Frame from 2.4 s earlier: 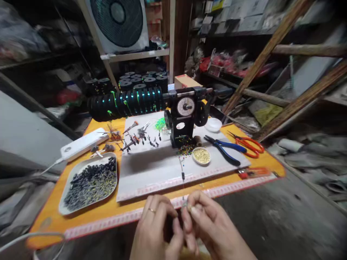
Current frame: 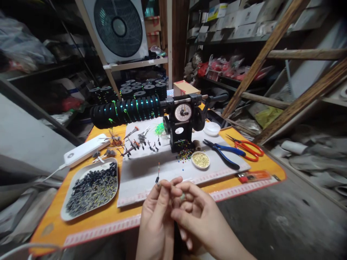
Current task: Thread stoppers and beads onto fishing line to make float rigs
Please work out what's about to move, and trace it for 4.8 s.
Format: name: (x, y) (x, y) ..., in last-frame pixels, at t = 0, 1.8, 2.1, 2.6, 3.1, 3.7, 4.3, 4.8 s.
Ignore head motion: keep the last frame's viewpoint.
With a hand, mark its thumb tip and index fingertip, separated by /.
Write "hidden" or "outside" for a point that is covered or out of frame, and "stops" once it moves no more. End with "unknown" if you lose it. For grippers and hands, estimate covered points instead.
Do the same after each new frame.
red-handled scissors: (246, 148) (246, 148) (246, 148) (248, 146) (240, 171) (213, 248) (258, 221) (240, 152)
fishing line rig with black float seat: (157, 179) (175, 183) (175, 186) (171, 183) (172, 185) (170, 185) (166, 182) (167, 176)
left hand: (170, 185)/(169, 186) (184, 201)/(195, 207) (183, 200)/(189, 205) (170, 200)/(184, 208) (172, 200)/(185, 212) (171, 206)/(182, 214) (167, 199)/(179, 212) (171, 205)/(183, 219)
right hand: (169, 210)/(171, 198) (219, 239)/(215, 243) (243, 201)/(229, 201) (250, 146)/(250, 142) unknown

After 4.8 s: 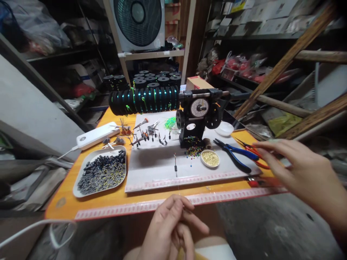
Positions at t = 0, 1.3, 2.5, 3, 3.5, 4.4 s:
red-handled scissors: (255, 154) (243, 147) stops
fishing line rig with black float seat: (176, 168) (190, 178) hidden hidden (168, 154) (172, 153)
small grey rig stopper: hidden hidden hidden (81, 183) (75, 192) hidden
left hand: (177, 196)/(190, 211) (183, 209)/(186, 203) unknown
right hand: (253, 150)/(247, 151) (180, 164)/(178, 172) unknown

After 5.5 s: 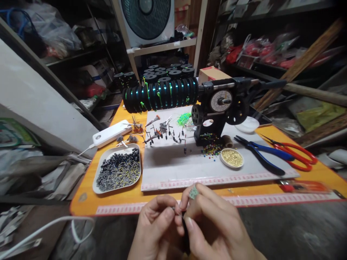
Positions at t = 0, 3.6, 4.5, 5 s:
fishing line rig with black float seat: (185, 150) (192, 147) (188, 150) (187, 150)
small grey rig stopper: (178, 211) (198, 190) (192, 196) (191, 195)
small brass swivel: hidden (218, 192) (201, 213) (197, 216)
left hand: (178, 208)/(174, 206) (201, 211)/(189, 194) (194, 221)/(180, 199) (191, 220)/(180, 199)
right hand: (192, 219)/(191, 234) (222, 190)/(222, 185) (200, 220)/(203, 218) (196, 220)/(200, 220)

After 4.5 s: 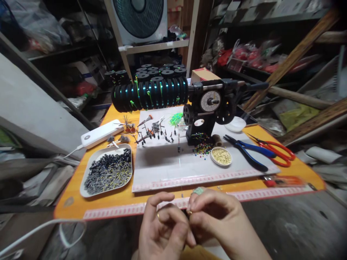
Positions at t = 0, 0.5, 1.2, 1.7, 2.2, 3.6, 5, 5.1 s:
fishing line rig with black float seat: (179, 149) (178, 149) (181, 149) (184, 160) (184, 159) (188, 155) (188, 160) (188, 160)
small grey rig stopper: (182, 195) (181, 194) (184, 193) (184, 186) (185, 184) (194, 177) hidden hidden
small brass swivel: (190, 212) (187, 214) (188, 215) (188, 216) (188, 216) hidden (218, 200) (216, 197)
left hand: (183, 220)/(171, 199) (181, 219)/(170, 199) (189, 228)/(184, 212) (187, 222)/(193, 217) (198, 222)/(183, 207) (188, 203)/(194, 199) (212, 203)/(227, 203) (205, 198)/(221, 200)
right hand: (188, 219)/(192, 216) (185, 218)/(189, 219) (196, 217)/(191, 228) (205, 227)/(203, 235) (197, 211)/(207, 211) (216, 207)/(213, 208) (230, 194)/(229, 200) (234, 193)/(230, 201)

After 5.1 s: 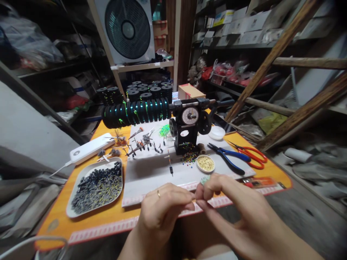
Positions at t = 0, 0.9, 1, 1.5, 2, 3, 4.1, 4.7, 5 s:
fishing line rig with black float seat: (171, 170) (173, 170) (172, 171) (165, 170) (161, 170) (167, 170) (163, 170) (163, 168) (166, 171)
small brass swivel: (195, 202) hidden hidden hidden hidden hidden (179, 191) (174, 194) (170, 195)
left hand: (186, 204)/(197, 204) (187, 207)/(202, 198) (186, 207)/(198, 201) (174, 199)/(181, 204) (172, 194)/(179, 199) (179, 199)/(186, 200) (171, 196)/(181, 192) (167, 193)/(172, 197) (171, 191)/(169, 196)
right hand: (210, 197)/(206, 205) (208, 198)/(204, 205) (204, 199)/(201, 202) (211, 213)/(187, 203) (204, 196)/(202, 205) (203, 200)/(194, 210) (186, 191)/(183, 202) (181, 190)/(176, 197) (179, 189)/(174, 197)

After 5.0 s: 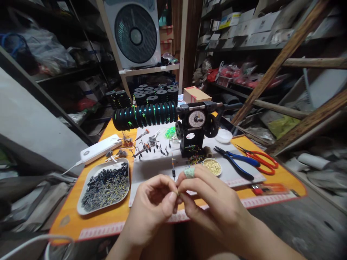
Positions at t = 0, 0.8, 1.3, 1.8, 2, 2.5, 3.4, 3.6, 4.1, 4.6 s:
fishing line rig with black float seat: (173, 173) (167, 171) (167, 168) (168, 171) (170, 171) (177, 169) (168, 168) (172, 172) (167, 172) (171, 175)
left hand: (179, 193)/(176, 198) (171, 196)/(174, 199) (174, 197)/(179, 196) (174, 196)/(177, 202) (178, 195)/(179, 202) (179, 192)/(177, 198) (173, 194)/(175, 196) (173, 193)/(174, 196) (174, 194)/(172, 199) (176, 202)/(180, 205)
right hand: (187, 192)/(182, 199) (186, 192)/(188, 197) (186, 192)/(187, 199) (184, 194)/(182, 202) (182, 196)/(183, 204) (188, 199)/(181, 195) unknown

